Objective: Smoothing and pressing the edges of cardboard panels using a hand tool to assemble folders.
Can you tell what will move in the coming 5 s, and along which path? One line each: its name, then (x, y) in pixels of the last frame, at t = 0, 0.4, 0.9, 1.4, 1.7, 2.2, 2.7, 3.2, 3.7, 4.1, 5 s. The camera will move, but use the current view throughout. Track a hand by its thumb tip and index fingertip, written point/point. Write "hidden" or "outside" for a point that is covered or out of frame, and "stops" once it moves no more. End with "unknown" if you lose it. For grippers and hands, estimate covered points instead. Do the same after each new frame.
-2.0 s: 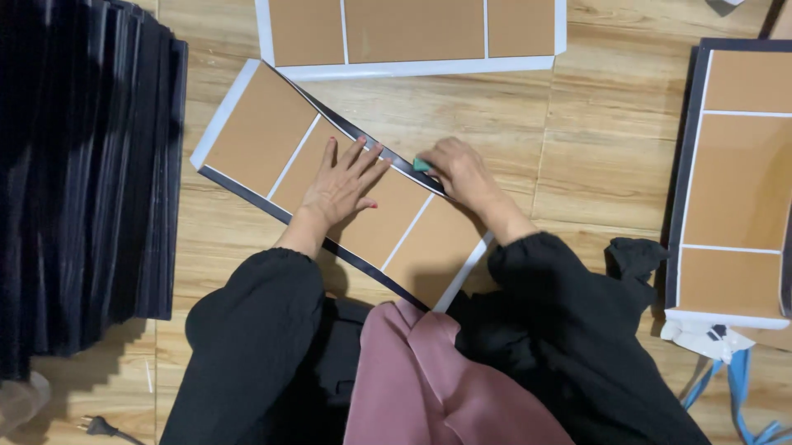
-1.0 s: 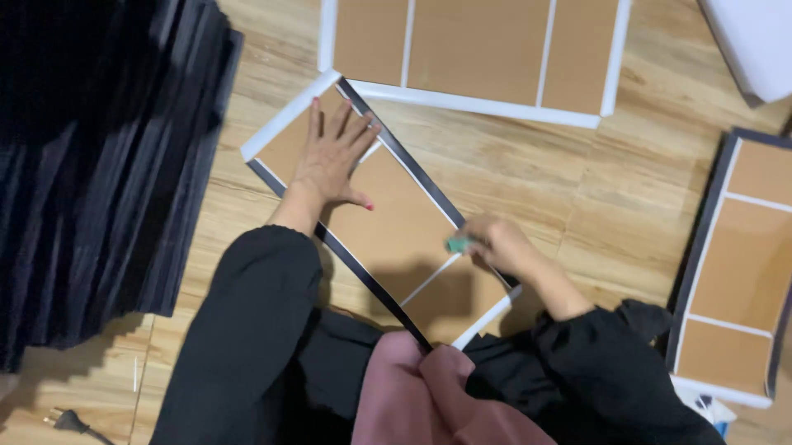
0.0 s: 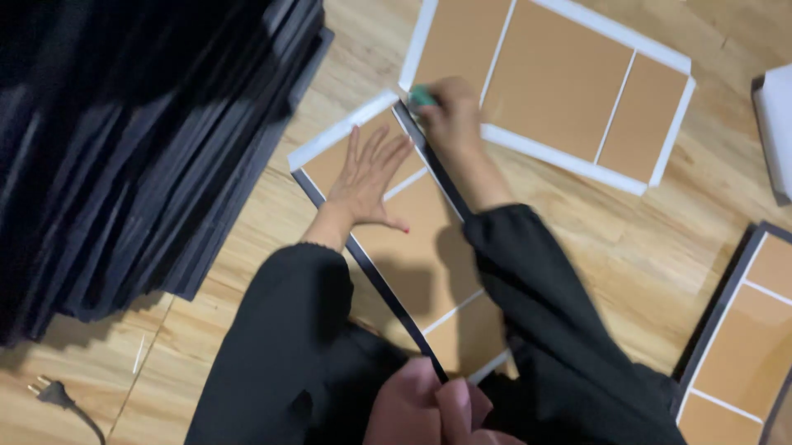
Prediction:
brown cardboard folder panel with black edging: (408, 247) (405, 240) (422, 248) (416, 252) (387, 241) (389, 242) (383, 245) (381, 244) (382, 245) (378, 247) (391, 250)
small green smoothing tool: (422, 98) (400, 112) (533, 311) (555, 343) (513, 275) (537, 305) (512, 314) (527, 210) (522, 283) (521, 268) (519, 248)
left hand: (405, 232)/(411, 141) (407, 232)/(401, 137) (437, 294)/(505, 242) (442, 245)/(445, 193) (461, 260)/(508, 225) (444, 276)/(533, 248) (466, 303)/(529, 262) (464, 303)/(516, 259) (465, 306)/(509, 259) (465, 306)/(502, 259) (472, 306)/(529, 233)
right hand: (421, 109)/(421, 96) (412, 120)/(411, 112) (539, 319)/(542, 303) (523, 332)/(534, 344) (505, 283)/(518, 271) (508, 317)/(534, 282) (505, 320)/(516, 287) (525, 219)/(532, 206) (521, 292)/(527, 284) (521, 275)/(525, 271) (521, 245)/(524, 241)

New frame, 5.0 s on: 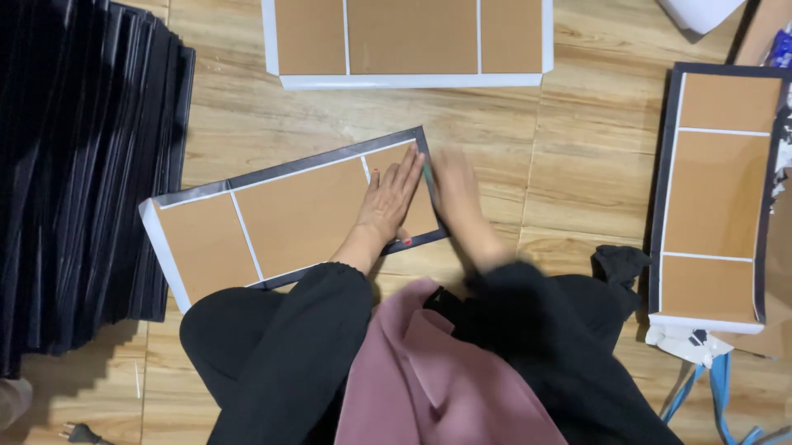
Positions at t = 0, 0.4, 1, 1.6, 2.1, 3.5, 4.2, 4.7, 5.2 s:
brown cardboard folder panel with black edging: (303, 214) (298, 217) (316, 122) (345, 213) (348, 209) (341, 213) stops
small green smoothing tool: (429, 174) (510, 233) (532, 242) (487, 198) (483, 191) (482, 199) (462, 139) (461, 143) (468, 253)
left hand: (407, 244)/(421, 155) (442, 201)/(449, 196) outside (441, 208)/(410, 139) (454, 220)/(445, 154) (455, 218)/(464, 170) (453, 221)/(451, 164) (449, 225)/(447, 163) (440, 229)/(446, 163)
right hand: (430, 172)/(431, 167) (510, 240)/(514, 228) (572, 218)/(497, 209) (462, 211)/(493, 201) (462, 210)/(486, 196) (486, 209)/(487, 183) (462, 149)/(466, 135) (463, 151)/(465, 141) (474, 258)/(473, 252)

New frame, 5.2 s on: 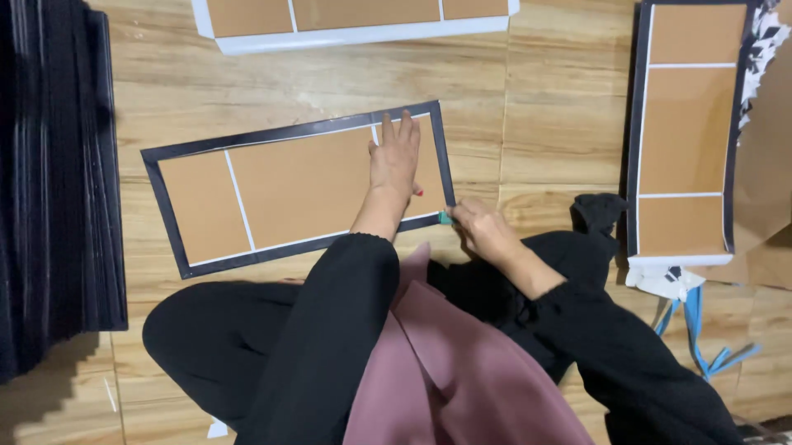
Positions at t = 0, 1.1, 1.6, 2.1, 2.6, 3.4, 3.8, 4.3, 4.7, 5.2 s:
brown cardboard folder panel with black edging: (303, 188) (316, 181) (322, 175) (317, 176) (312, 182) (313, 192) (332, 221) hidden hidden hidden
small green smoothing tool: (445, 218) (487, 147) (496, 143) (477, 147) (436, 187) (422, 105) (462, 163) (450, 62) outside (418, 82)
brown cardboard folder panel with white flaps: (365, 16) (365, 16) (365, 16) (365, 16) (365, 16) (365, 16) (365, 16) (365, 16) (365, 16) outside
left hand: (415, 195)/(414, 124) (443, 222)/(469, 207) (446, 220)/(457, 206) (440, 208)/(459, 180) (417, 167)/(415, 134) (263, 206)/(242, 139) (278, 209)/(276, 154) unknown
right hand: (453, 222)/(451, 215) (481, 155)/(494, 140) (490, 149)/(504, 137) (473, 157)/(482, 140) (438, 193)/(440, 185) (412, 118)/(420, 89) (464, 184)/(455, 149) unknown

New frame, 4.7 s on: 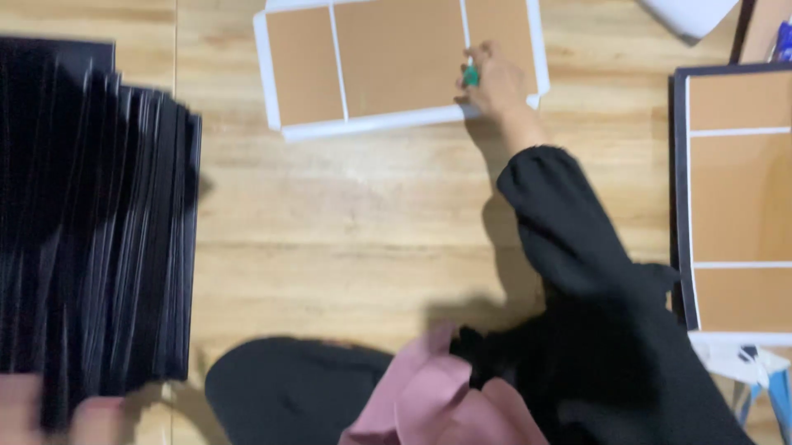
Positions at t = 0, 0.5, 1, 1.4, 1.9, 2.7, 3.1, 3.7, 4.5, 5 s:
small green smoothing tool: (470, 75) (450, 161) (527, 17) (531, 37) (481, 227) (466, 280) (471, 292) (440, 253) (447, 306) (421, 210)
brown cardboard folder panel with white flaps: (402, 56) (405, 67) (404, 65) (395, 72) (403, 213) (371, 208) (370, 199) (366, 201) (367, 224) (366, 223)
right hand: (460, 91)/(466, 54) (444, 164)/(458, 126) (497, 31)/(517, 32) (511, 63)/(534, 55) (451, 236)/(462, 236) (456, 302)/(467, 262) (452, 305)/(463, 259) (452, 262)/(443, 247) (458, 314)/(452, 304) (428, 214)/(428, 208)

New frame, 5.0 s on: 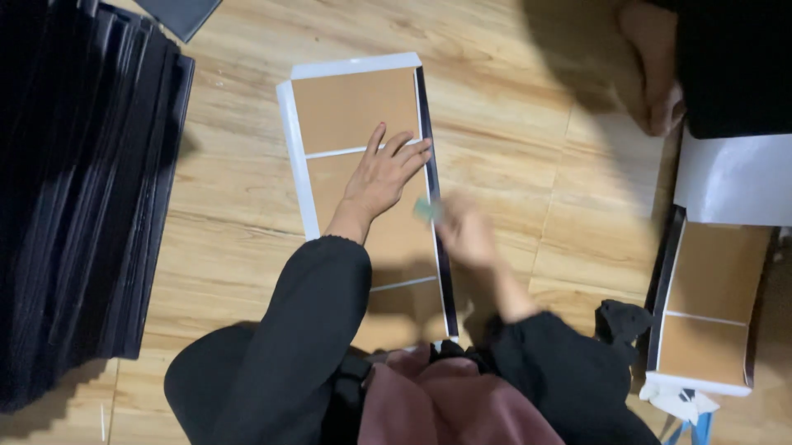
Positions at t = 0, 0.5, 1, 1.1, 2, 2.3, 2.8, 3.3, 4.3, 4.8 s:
small green smoothing tool: (428, 210) (453, 120) (413, 120) (421, 102) (413, 108) (426, 305) (454, 355) (554, 335) (464, 258) (436, 302)
brown cardboard folder panel with white flaps: (369, 213) (367, 214) (368, 207) (368, 211) (369, 214) (370, 207) (376, 219) (356, 221) (368, 215) (357, 196)
left hand: (412, 167)/(427, 157) (414, 170)/(419, 163) (417, 168)/(414, 168) (418, 170)/(415, 167) (413, 165)/(411, 166) (398, 148)/(407, 138) (433, 257)/(459, 252) (418, 288)/(417, 288) (417, 233)/(408, 167) (410, 235)/(433, 217)
right hand: (435, 216)/(436, 209) (446, 133)/(456, 120) (416, 131)/(421, 114) (420, 117)/(429, 103) (424, 122)/(421, 105) (436, 310)/(431, 307) (453, 351)/(455, 352) (565, 326)/(559, 298) (446, 279)/(461, 257) (439, 306)/(440, 273)

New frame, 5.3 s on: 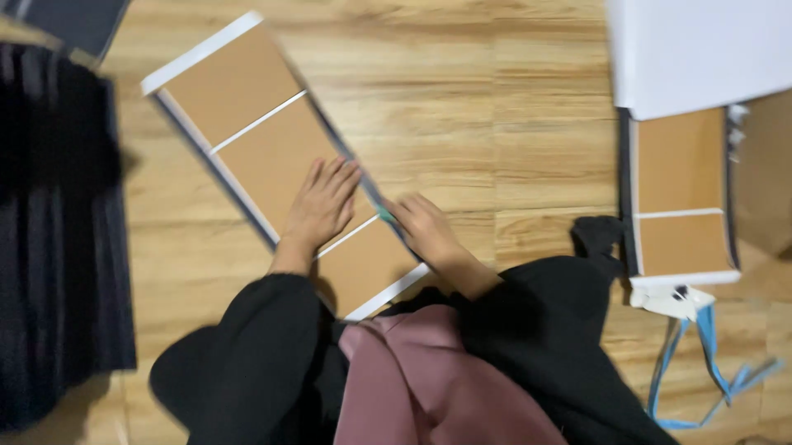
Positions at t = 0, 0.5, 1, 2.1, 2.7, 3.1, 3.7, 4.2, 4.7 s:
small green smoothing tool: (386, 215) (384, 230) (359, 164) (323, 112) (286, 64) (285, 80) (269, 32) (270, 40) (317, 136)
left hand: (353, 200)/(362, 172) (348, 197)/(357, 171) (312, 146)/(321, 119) (303, 140)/(308, 108) (302, 140)/(302, 101) (304, 137)/(298, 125) (303, 138)/(305, 108) (306, 142)/(309, 113) (288, 135)/(282, 103)
right hand: (389, 222)/(381, 206) (395, 231)/(387, 229) (367, 167)/(367, 160) (330, 121)/(324, 108) (302, 73)/(291, 60) (296, 84)/(293, 77) (282, 42)/(268, 25) (277, 51)/(266, 41) (321, 144)/(314, 129)

